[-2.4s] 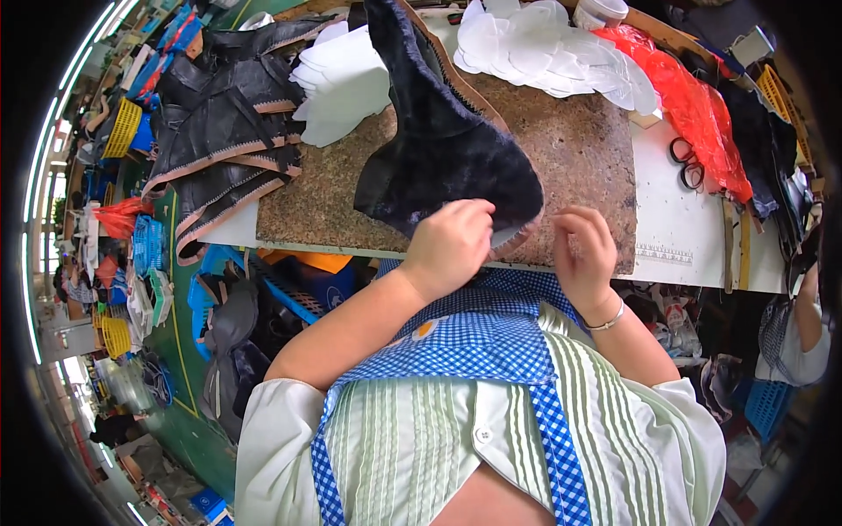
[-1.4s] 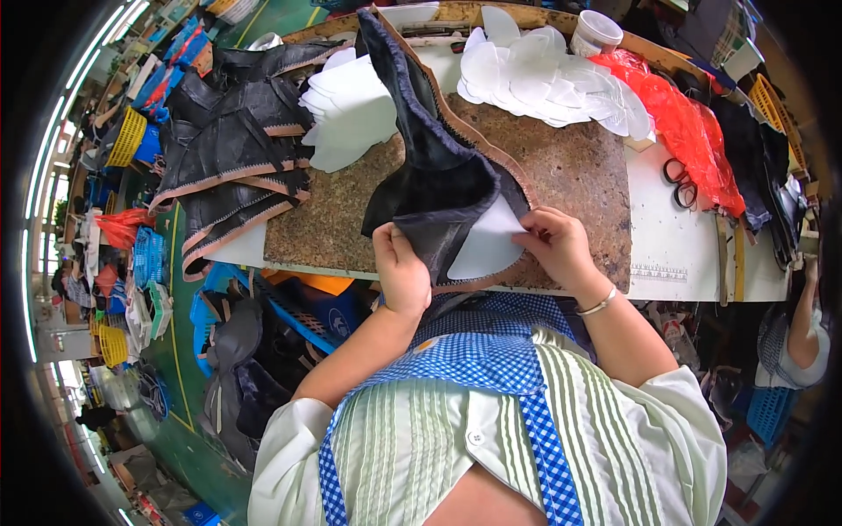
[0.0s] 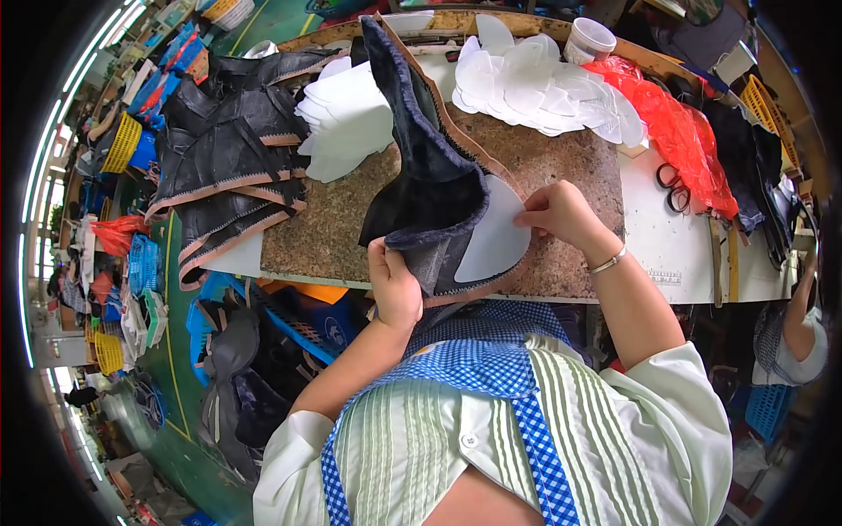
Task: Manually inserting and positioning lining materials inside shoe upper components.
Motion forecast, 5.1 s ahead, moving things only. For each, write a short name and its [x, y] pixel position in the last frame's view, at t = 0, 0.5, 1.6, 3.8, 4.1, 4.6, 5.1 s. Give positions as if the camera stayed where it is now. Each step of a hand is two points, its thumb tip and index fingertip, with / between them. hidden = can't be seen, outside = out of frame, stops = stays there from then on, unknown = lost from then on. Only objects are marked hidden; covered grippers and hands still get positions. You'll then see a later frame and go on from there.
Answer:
black fur-lined boot upper: [432, 184] [432, 182] [436, 169] [742, 116] [705, 141] stops
black fur-lined boot upper: [226, 142] [226, 142] [226, 142] [226, 142] [226, 142] [198, 147] [401, 205]
left hand: [388, 241]/[402, 238] [406, 249]/[409, 246] [438, 241]/[428, 226] [363, 264]/[355, 247] [297, 227]/[290, 204] [204, 181]/[203, 176] [455, 286]/[459, 269]
right hand: [520, 223]/[526, 220] [515, 227]/[525, 218] [481, 211]/[479, 198] [760, 117]/[762, 108] [673, 150]/[682, 148] [687, 136]/[690, 135] [511, 200]/[503, 191]

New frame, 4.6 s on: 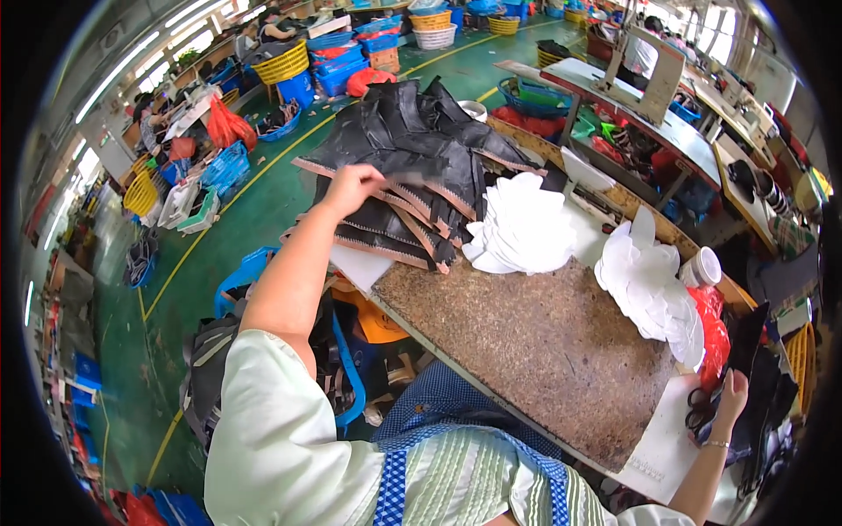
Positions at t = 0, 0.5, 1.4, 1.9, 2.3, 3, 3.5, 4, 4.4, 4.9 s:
black fur-lined boot upper: [395, 151] [522, 326] [539, 330] [552, 342] [552, 342] [552, 342] [541, 353] [553, 355] [507, 320] [506, 309]
white lining piece: hidden hidden hidden hidden [531, 232] [496, 338] [473, 355] [472, 352] [426, 306] [420, 290]
left hand: [377, 181]/[378, 176] [520, 404]/[531, 395] [523, 252]/[528, 230] [528, 253]/[536, 233] [512, 279]/[523, 259] [491, 326]/[489, 313] [466, 341]/[461, 320] [467, 337]/[461, 295] [444, 264]/[454, 219] [606, 337]/[617, 308]
right hand: [728, 371]/[730, 371] [593, 367]/[589, 356] [510, 302]/[525, 268] [555, 250]/[562, 241] [563, 238]/[568, 233] [532, 361]/[536, 355] [492, 390]/[496, 380] [490, 402]/[488, 385] [620, 326]/[625, 321] [642, 302]/[652, 283]

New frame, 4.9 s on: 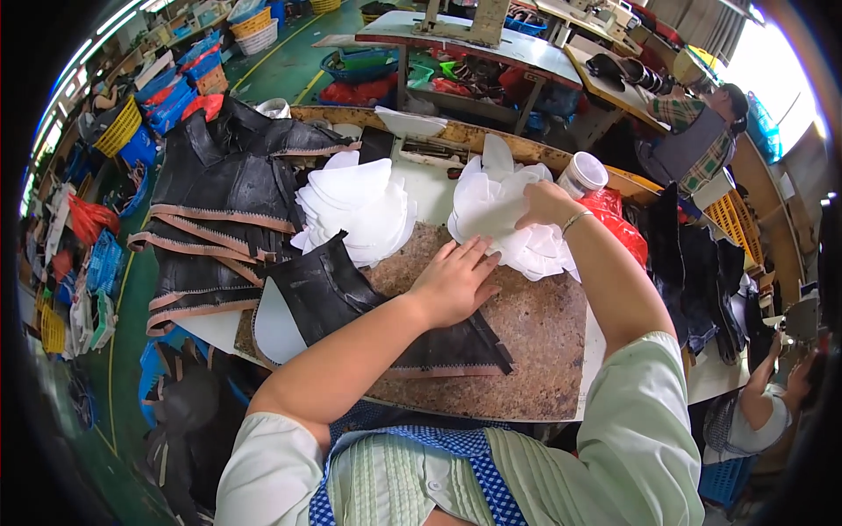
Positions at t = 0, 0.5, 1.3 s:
bunch of white oval lining pieces: [510, 213] [520, 208] [523, 201]
right hand: [524, 231]/[528, 207] [515, 252]/[519, 244] [555, 202]/[548, 204]

